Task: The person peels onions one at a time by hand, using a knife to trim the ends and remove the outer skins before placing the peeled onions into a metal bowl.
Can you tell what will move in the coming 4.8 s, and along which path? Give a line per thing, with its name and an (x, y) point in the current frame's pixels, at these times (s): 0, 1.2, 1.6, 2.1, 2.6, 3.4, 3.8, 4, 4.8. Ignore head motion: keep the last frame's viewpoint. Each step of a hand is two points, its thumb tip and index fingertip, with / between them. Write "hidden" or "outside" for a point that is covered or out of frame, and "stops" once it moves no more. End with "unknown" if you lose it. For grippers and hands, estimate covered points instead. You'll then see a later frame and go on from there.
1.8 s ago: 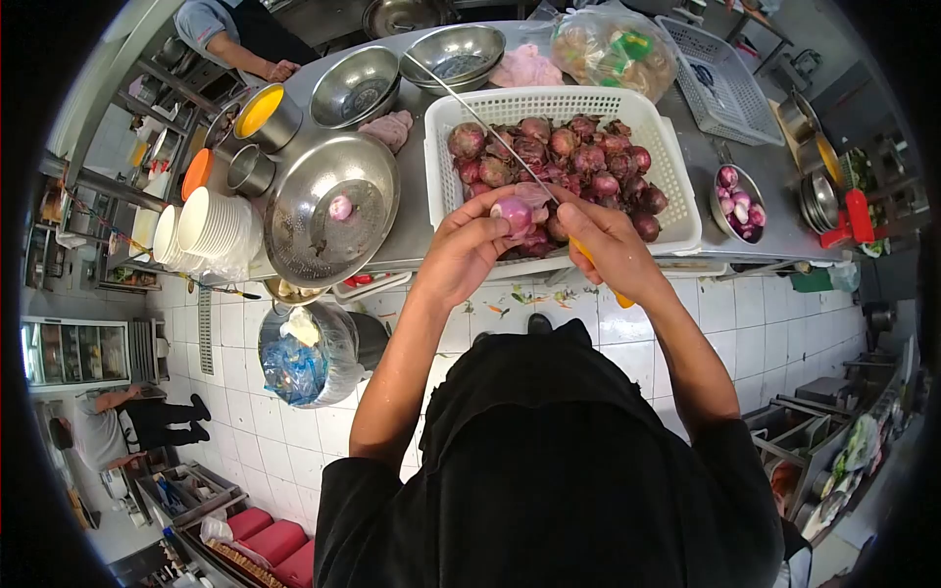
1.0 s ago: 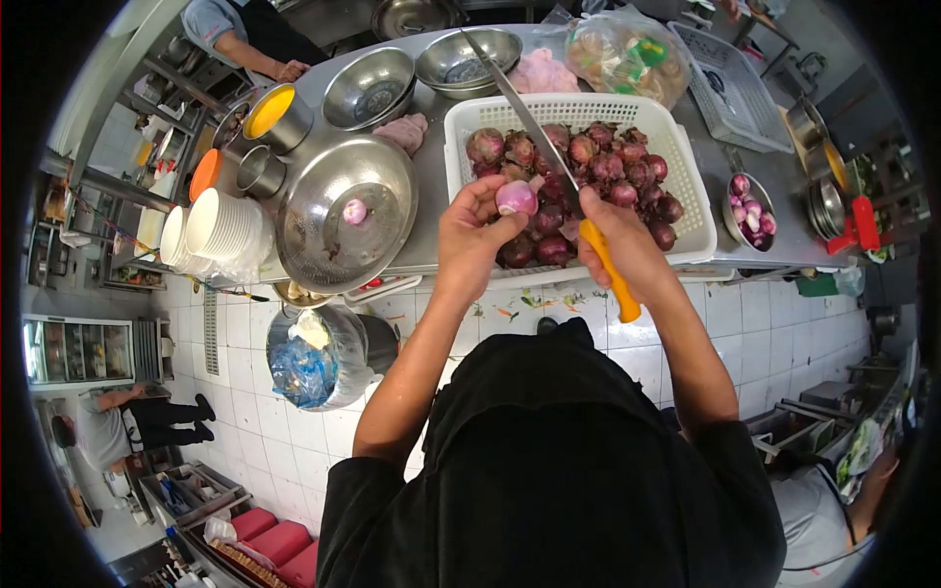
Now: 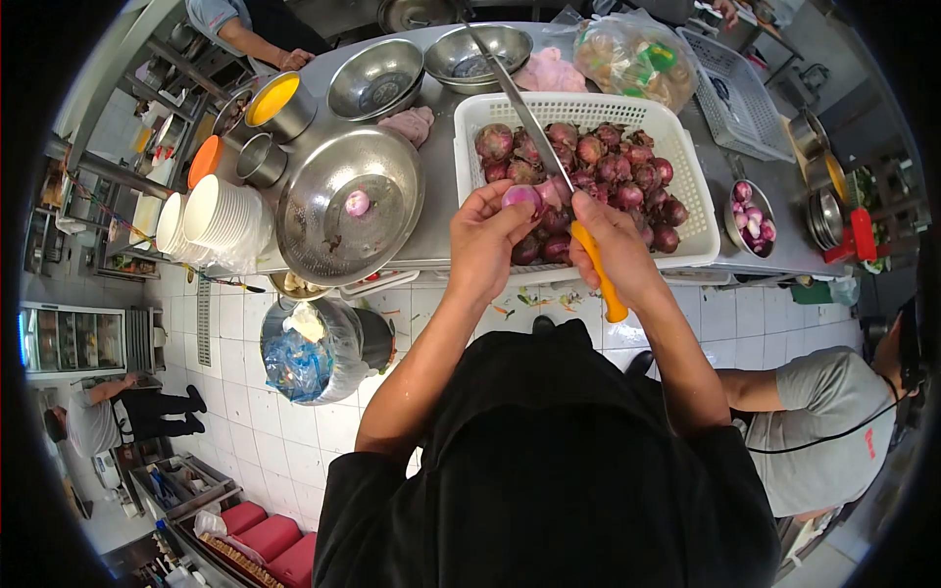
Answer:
long knife with yellow handle: (550, 162) (560, 169) (563, 152) (607, 152) (636, 165) (626, 179) (580, 193) (572, 205) (546, 202)
small pale purple onion: (522, 203) (529, 205) (524, 203) (400, 217) (367, 219) stops
large red onion: (494, 143) (494, 143) (494, 143) (494, 143) (494, 143) (528, 129) (542, 147) (539, 149) (536, 180)
left hand: (523, 204)/(514, 184) (525, 206)/(524, 187) (505, 206)/(524, 187) (387, 222)/(392, 199) (484, 161)/(480, 125) (522, 132)/(524, 106) (531, 152)/(536, 128) (528, 160)/(532, 136) (534, 200)/(531, 167)
right hand: (581, 196)/(554, 204) (585, 207)/(568, 200) (598, 198)/(572, 196) (634, 185)/(629, 241) (660, 195)/(635, 201) (658, 231)/(639, 219) (621, 254)/(623, 226) (615, 267)/(619, 236) (586, 263)/(602, 211)

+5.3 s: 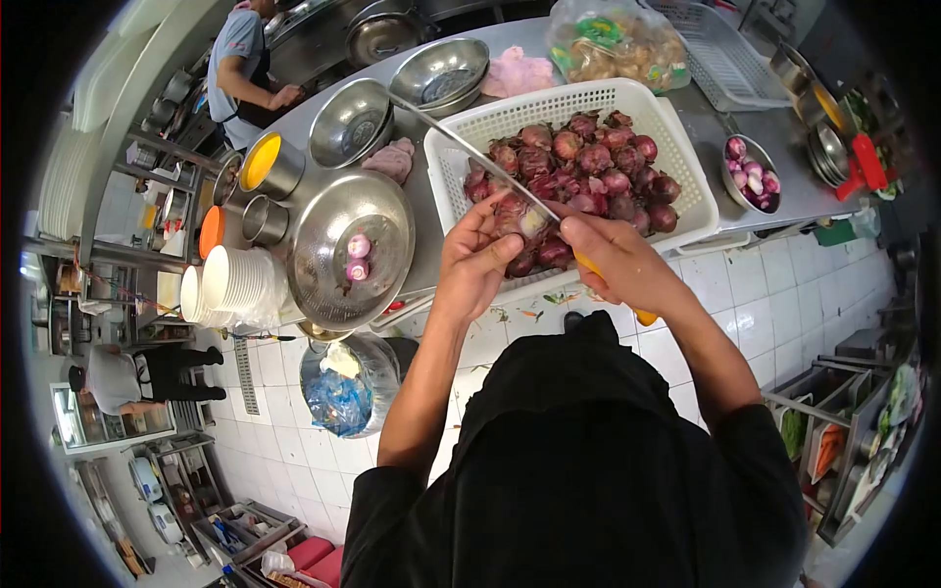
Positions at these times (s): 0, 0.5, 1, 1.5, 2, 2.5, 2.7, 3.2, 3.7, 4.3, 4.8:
long knife with yellow handle: (523, 193) (522, 194) (554, 162) (570, 169) (571, 181) (522, 178) (488, 186) (490, 211) (496, 184) (548, 185) (478, 202)
large red onion: (518, 219) (508, 218) (509, 218) (500, 200) (510, 188) (513, 191) (501, 199) (486, 214) (514, 230) (491, 228) (485, 233)
left hand: (518, 240)/(510, 190) (518, 235)/(506, 192) (496, 228)/(496, 183) (495, 204)/(489, 178) (501, 198)/(494, 169) (503, 203)/(498, 164) (494, 204)/(486, 167) (484, 216)/(472, 184) (519, 243)/(506, 196) (492, 242)/(484, 206) (508, 242)/(501, 217)
right hand: (566, 228)/(545, 216) (562, 220)/(558, 251) (590, 177)/(604, 235) (595, 175)/(603, 223) (587, 183)/(578, 191) (561, 207)/(537, 204) (546, 232)/(544, 204) (546, 255)/(553, 216) (538, 225)/(539, 197) (562, 190)/(553, 192) (545, 253)/(543, 192)

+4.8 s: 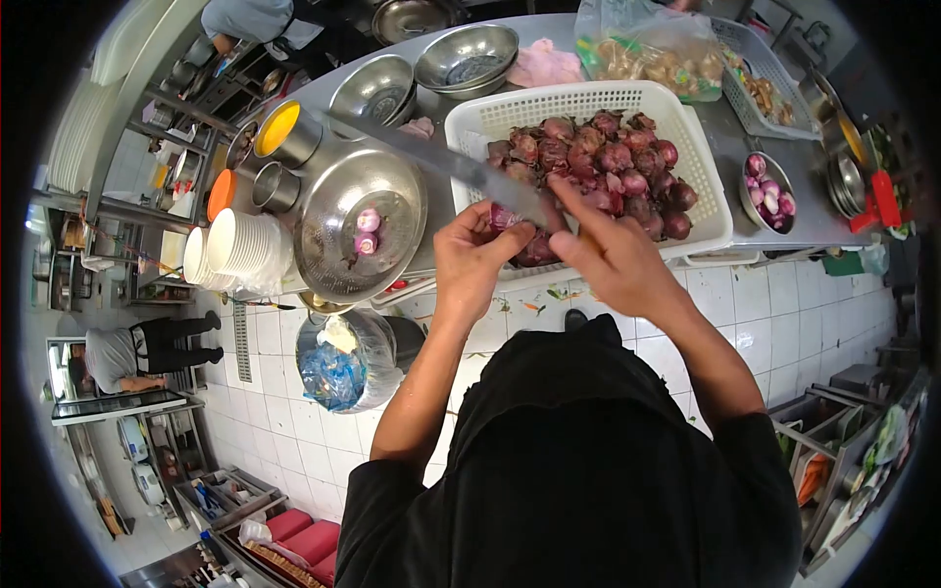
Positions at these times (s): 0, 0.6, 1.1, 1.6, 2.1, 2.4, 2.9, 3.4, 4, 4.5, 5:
long knife with yellow handle: (497, 185) (480, 223) (477, 208) (561, 153) (496, 157) (460, 197) (540, 155) (533, 159) (473, 192) (534, 148) (537, 162)
large red onion: (500, 218) (484, 236) (488, 232) (503, 229) (506, 214) (488, 225) (501, 235) (501, 207) (493, 224) (493, 224) (492, 207)
left hand: (522, 228)/(517, 204) (523, 234)/(520, 215) (526, 234)/(525, 217) (508, 254)/(496, 205) (514, 234)/(499, 192) (517, 239)/(510, 203) (503, 258)/(498, 210) (508, 223)/(493, 193) (520, 226)/(505, 203) (487, 242)/(477, 204) (483, 218)/(472, 185)
right hand: (559, 243)/(563, 183) (549, 272)/(544, 199) (544, 260)/(544, 197) (582, 167)/(575, 196) (563, 223)/(564, 179) (538, 258)/(546, 189) (569, 190)/(559, 193) (563, 195)/(564, 171) (528, 244)/(541, 185) (557, 169)/(550, 184) (561, 180)/(559, 176)

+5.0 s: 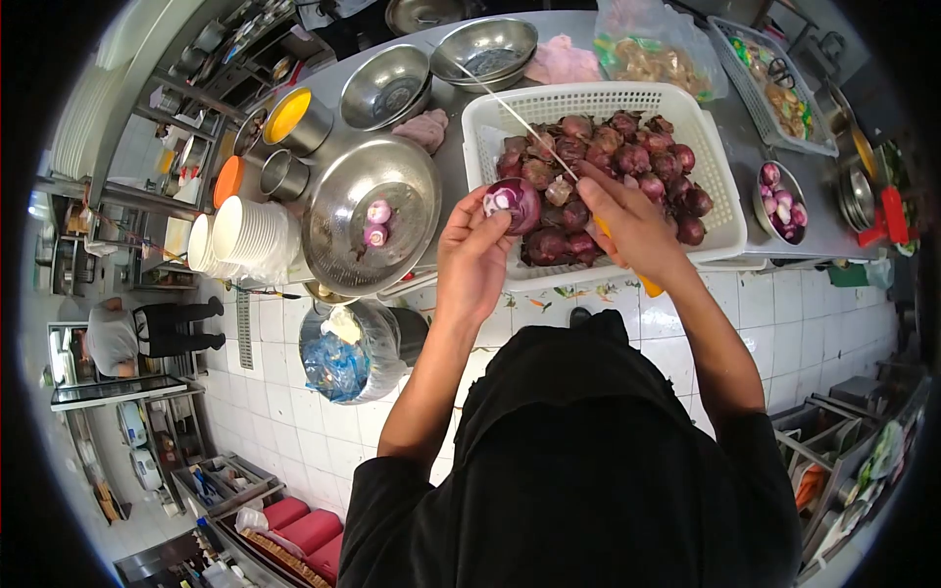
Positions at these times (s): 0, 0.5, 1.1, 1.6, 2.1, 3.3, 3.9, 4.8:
long knife with yellow handle: (559, 162) (480, 195) (481, 194) (532, 168) (483, 206) (485, 189) (485, 202) (549, 151)
large red onion: (512, 206) (504, 228) (509, 230) (519, 217) (504, 232) (496, 220) (501, 225) (482, 209)
left hand: (502, 217)/(491, 182) (530, 231)/(520, 194) (541, 242)/(527, 207) (532, 239)/(509, 192) (536, 243)/(526, 205) (528, 226)/(509, 196) (531, 236)/(516, 205) (474, 227)/(470, 194)
right hand: (584, 182)/(579, 176) (544, 260)/(567, 191) (548, 249)/(556, 190) (575, 209)/(567, 177) (561, 259)/(558, 195) (553, 253)/(567, 191) (547, 259)/(554, 196) (580, 185)/(569, 187)

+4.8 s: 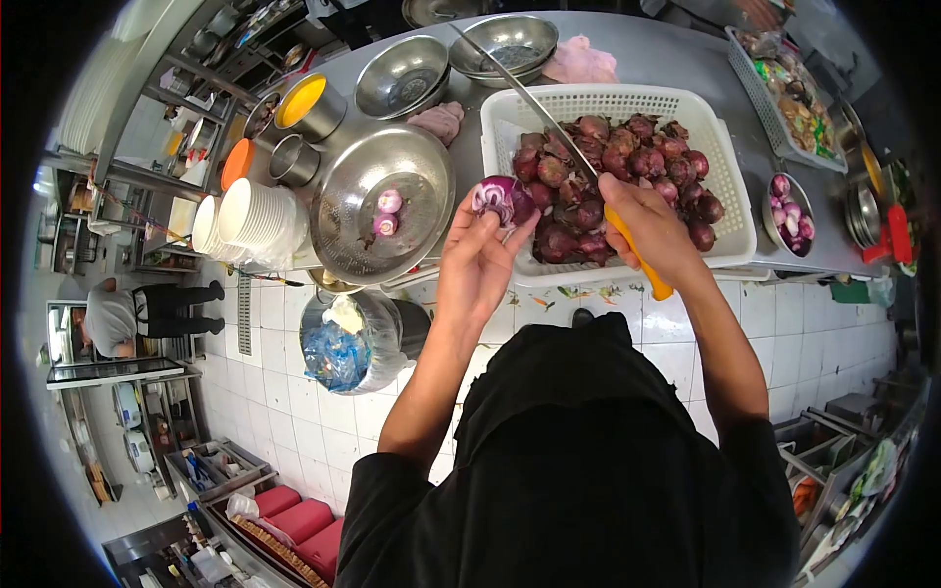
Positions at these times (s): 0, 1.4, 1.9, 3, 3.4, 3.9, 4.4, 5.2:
long knife with yellow handle: (570, 148) (708, 195) (657, 181) (581, 210) (563, 189) (583, 172) (574, 174) (595, 148)
large red onion: (501, 201) (417, 208) stops
medium red onion: hidden (557, 150) (566, 156) (555, 181) (568, 208) (575, 208) (569, 216) (554, 187)
left hand: (493, 219)/(490, 186) (553, 183)/(566, 156) (566, 163)/(554, 142) (561, 198)/(557, 170) (580, 220)/(572, 189) (573, 231)/(568, 186) (572, 226)/(565, 196) (549, 201)/(536, 178)
right hand: (601, 184)/(588, 185) (719, 234)/(715, 212) (689, 250)/(692, 218) (632, 282)/(647, 232) (607, 257)/(624, 202) (614, 214)/(591, 204) (617, 210)/(603, 251) (628, 193)/(614, 177)

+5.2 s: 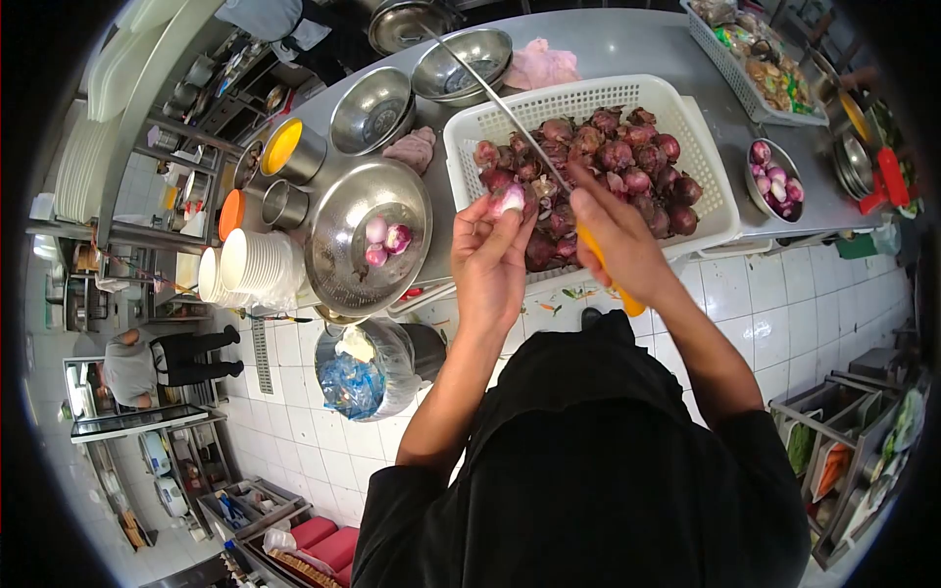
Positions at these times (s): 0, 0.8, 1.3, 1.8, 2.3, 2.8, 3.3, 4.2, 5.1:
long knife with yellow handle: (541, 156) (477, 181) (537, 150) (538, 153) (526, 170) (501, 202) (482, 190) (508, 183) (548, 161)
medium red onion: (509, 201) (511, 220) (526, 210) (510, 211) (500, 208) (495, 213) (504, 233) (507, 219) (497, 213)
left hand: (506, 216)/(491, 196) (523, 223)/(507, 201) (519, 221)/(510, 189) (505, 215)/(510, 193) (502, 214)/(504, 192) (502, 214)/(497, 195) (518, 234)/(504, 206) (513, 233)/(495, 199) (499, 227)/(484, 193)
right hand: (576, 195)/(569, 180) (543, 247)/(560, 190) (574, 198)/(552, 189) (575, 189)/(552, 185) (565, 203)/(565, 191) (557, 253)/(571, 208) (537, 247)/(551, 210) (546, 216)/(534, 231) (571, 187)/(572, 170)

